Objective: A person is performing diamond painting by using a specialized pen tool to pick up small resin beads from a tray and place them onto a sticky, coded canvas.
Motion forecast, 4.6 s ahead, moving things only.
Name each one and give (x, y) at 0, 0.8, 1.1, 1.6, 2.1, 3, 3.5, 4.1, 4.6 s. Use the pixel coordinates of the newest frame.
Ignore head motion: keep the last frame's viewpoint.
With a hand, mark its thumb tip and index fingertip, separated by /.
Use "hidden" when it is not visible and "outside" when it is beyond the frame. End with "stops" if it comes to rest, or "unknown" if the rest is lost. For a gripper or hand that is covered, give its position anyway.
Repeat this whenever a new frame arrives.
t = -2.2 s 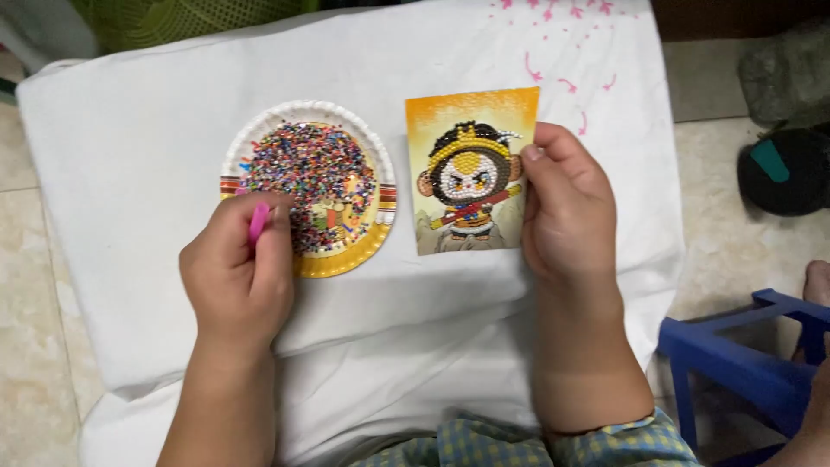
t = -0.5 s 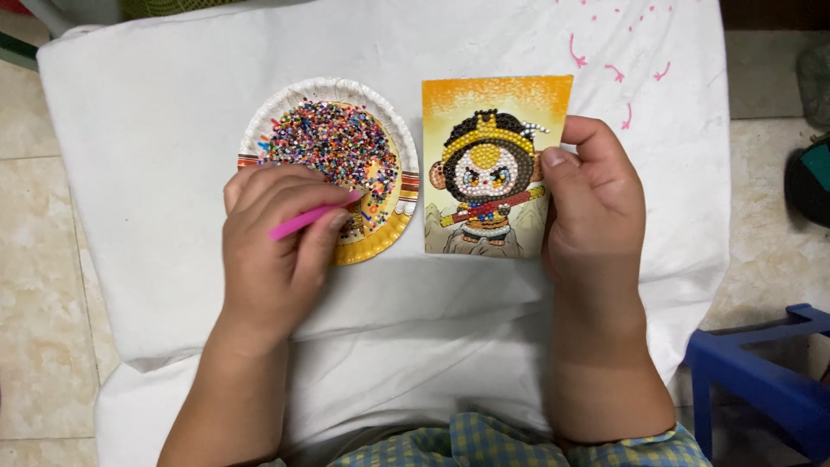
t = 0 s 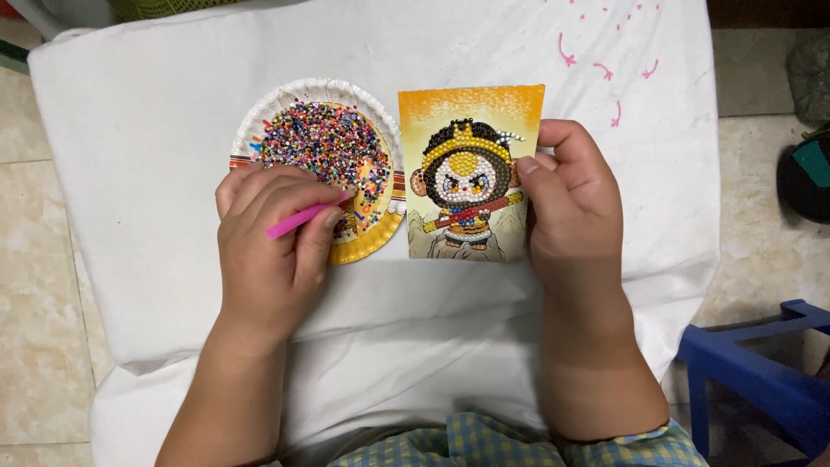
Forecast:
pink diamond painting pen: (311, 214) (307, 230) (371, 273) (383, 263) (384, 260) (237, 179) (257, 192) (284, 196) (289, 200)
monkey diamond painting card: (468, 174) (461, 174) (453, 178) (452, 178) (453, 178) (487, 158) stops
left hand: (330, 202)/(339, 197) (336, 219)/(352, 204) (392, 257)/(400, 242) (402, 243)/(412, 236) (402, 241)/(412, 231) (260, 174)/(272, 164) (283, 192)/(295, 190) (306, 203)/(314, 198) (313, 206)/(322, 209)
right hand: (524, 162)/(521, 143) (513, 161)/(495, 139) (503, 166)/(485, 152) (504, 166)/(483, 151) (504, 166)/(483, 151) (538, 150)/(525, 128) stops

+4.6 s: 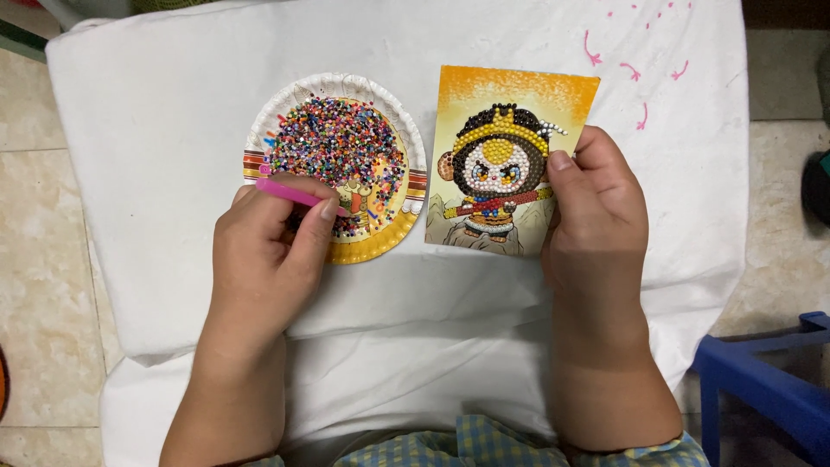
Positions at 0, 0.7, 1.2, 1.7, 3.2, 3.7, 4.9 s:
pink diamond painting pen: (301, 197) (301, 237) (397, 282) (403, 275) (272, 187) (296, 195) (392, 265)
monkey diamond painting card: (506, 161) (495, 172) (472, 186) stops
left hand: (326, 204)/(334, 208) (331, 232)/(351, 222) (416, 263)/(431, 247) (422, 257)/(436, 243) (304, 192)/(313, 187) (324, 200)/(329, 195) (416, 251)/(431, 237)
right hand: (556, 155)/(543, 128) (545, 161)/(528, 142) (522, 177)/(504, 153) (521, 175)/(502, 154) (530, 174)/(514, 150) (526, 173)/(510, 150) (525, 176)/(506, 151)

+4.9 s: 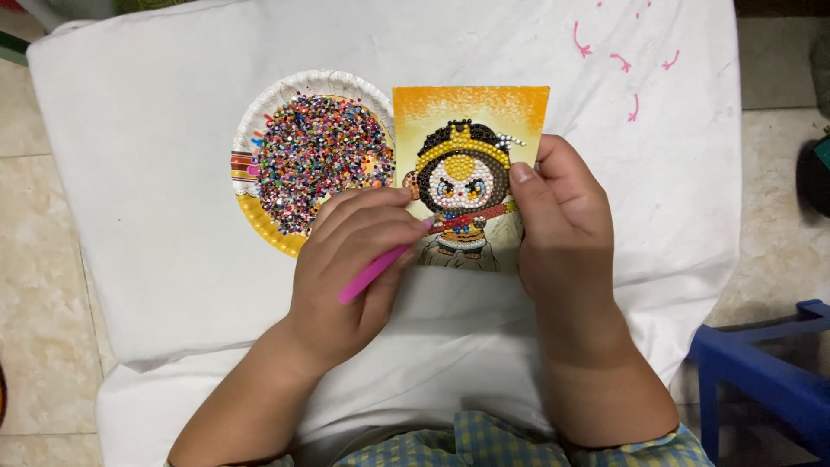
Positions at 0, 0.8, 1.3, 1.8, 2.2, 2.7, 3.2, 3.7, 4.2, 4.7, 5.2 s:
pink diamond painting pen: (384, 262) (386, 258) (230, 197) (224, 180) (228, 180) (242, 183) (246, 186) (262, 228) (395, 277) (397, 270) (295, 204)
left hand: (408, 247)/(422, 232) (410, 244)/(420, 230) (266, 203)/(274, 197) (258, 184)/(272, 182) (254, 186)/(268, 188) (267, 192)/(281, 196) (271, 192)/(286, 196) (302, 216)/(318, 216) (418, 259)/(429, 243) (420, 256)/(428, 236) (316, 210)/(332, 205)

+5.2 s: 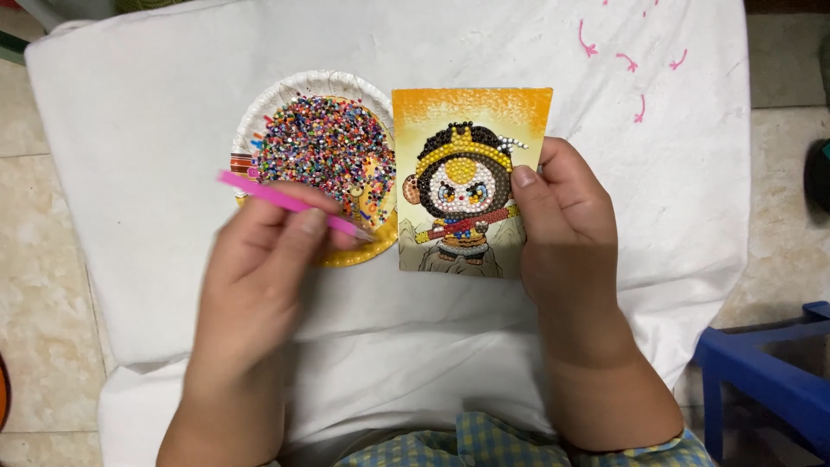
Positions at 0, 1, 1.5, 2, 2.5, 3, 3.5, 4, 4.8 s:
pink diamond painting pen: (294, 205) (390, 265) (389, 261) (387, 257) (381, 256) (389, 260) (386, 259) (388, 261) (266, 201)
left hand: (316, 211)/(332, 206) (415, 253)/(423, 233) (414, 248)/(425, 232) (411, 245)/(425, 230) (409, 247)/(417, 231) (416, 247)/(426, 234) (414, 248)/(425, 235) (414, 248)/(424, 239) (296, 206)/(310, 213)

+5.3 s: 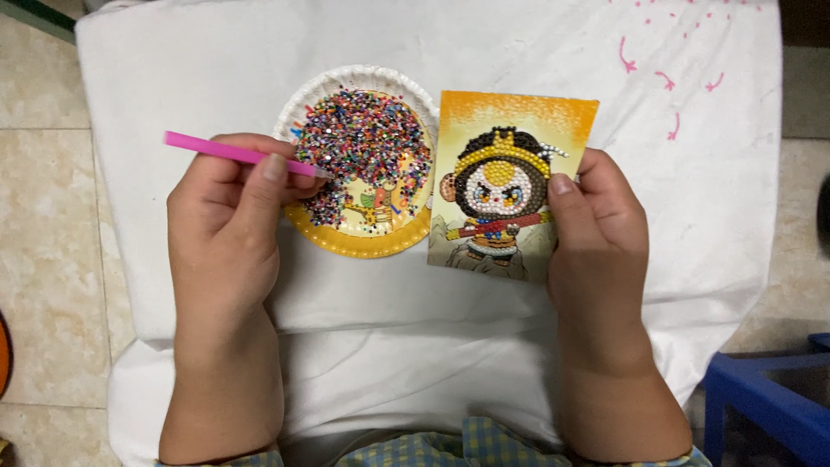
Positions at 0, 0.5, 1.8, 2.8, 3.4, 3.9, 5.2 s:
pink diamond painting pen: (244, 156) (297, 179) (350, 195) (430, 278) (429, 266) (291, 177) (374, 265)
paper plate of colorful beads: (358, 162) (358, 162) (358, 162) (358, 162) (358, 162) (358, 162) (351, 142)
left hand: (274, 155)/(286, 149) (338, 183)/(346, 178) (377, 189)/(381, 181) (459, 262)/(472, 245) (458, 250)/(463, 241) (328, 168)/(335, 156) (361, 277)/(378, 256)
right hand: (553, 178)/(545, 154) (558, 181)/(547, 153) (556, 179)/(545, 151) (548, 182)/(532, 163) (549, 180)/(529, 158) (550, 180)/(530, 158) (559, 177)/(546, 145)

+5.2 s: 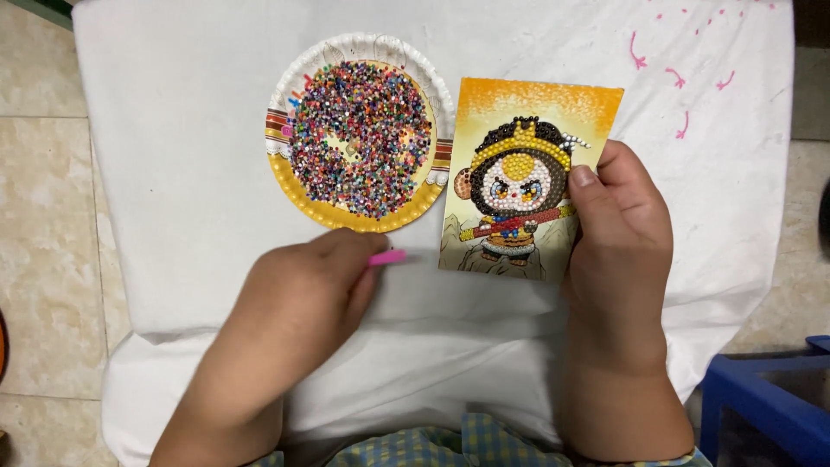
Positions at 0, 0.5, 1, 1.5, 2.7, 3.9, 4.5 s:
pink diamond painting pen: (381, 259) (397, 278) (236, 189) (272, 173) (266, 165) (297, 174) (293, 172)
left hand: (368, 272)/(385, 250) (390, 283)/(374, 278) (280, 169)/(291, 143) (310, 170)/(300, 171) (294, 154)/(287, 159) (321, 161)/(333, 174) (318, 159)/(329, 164)

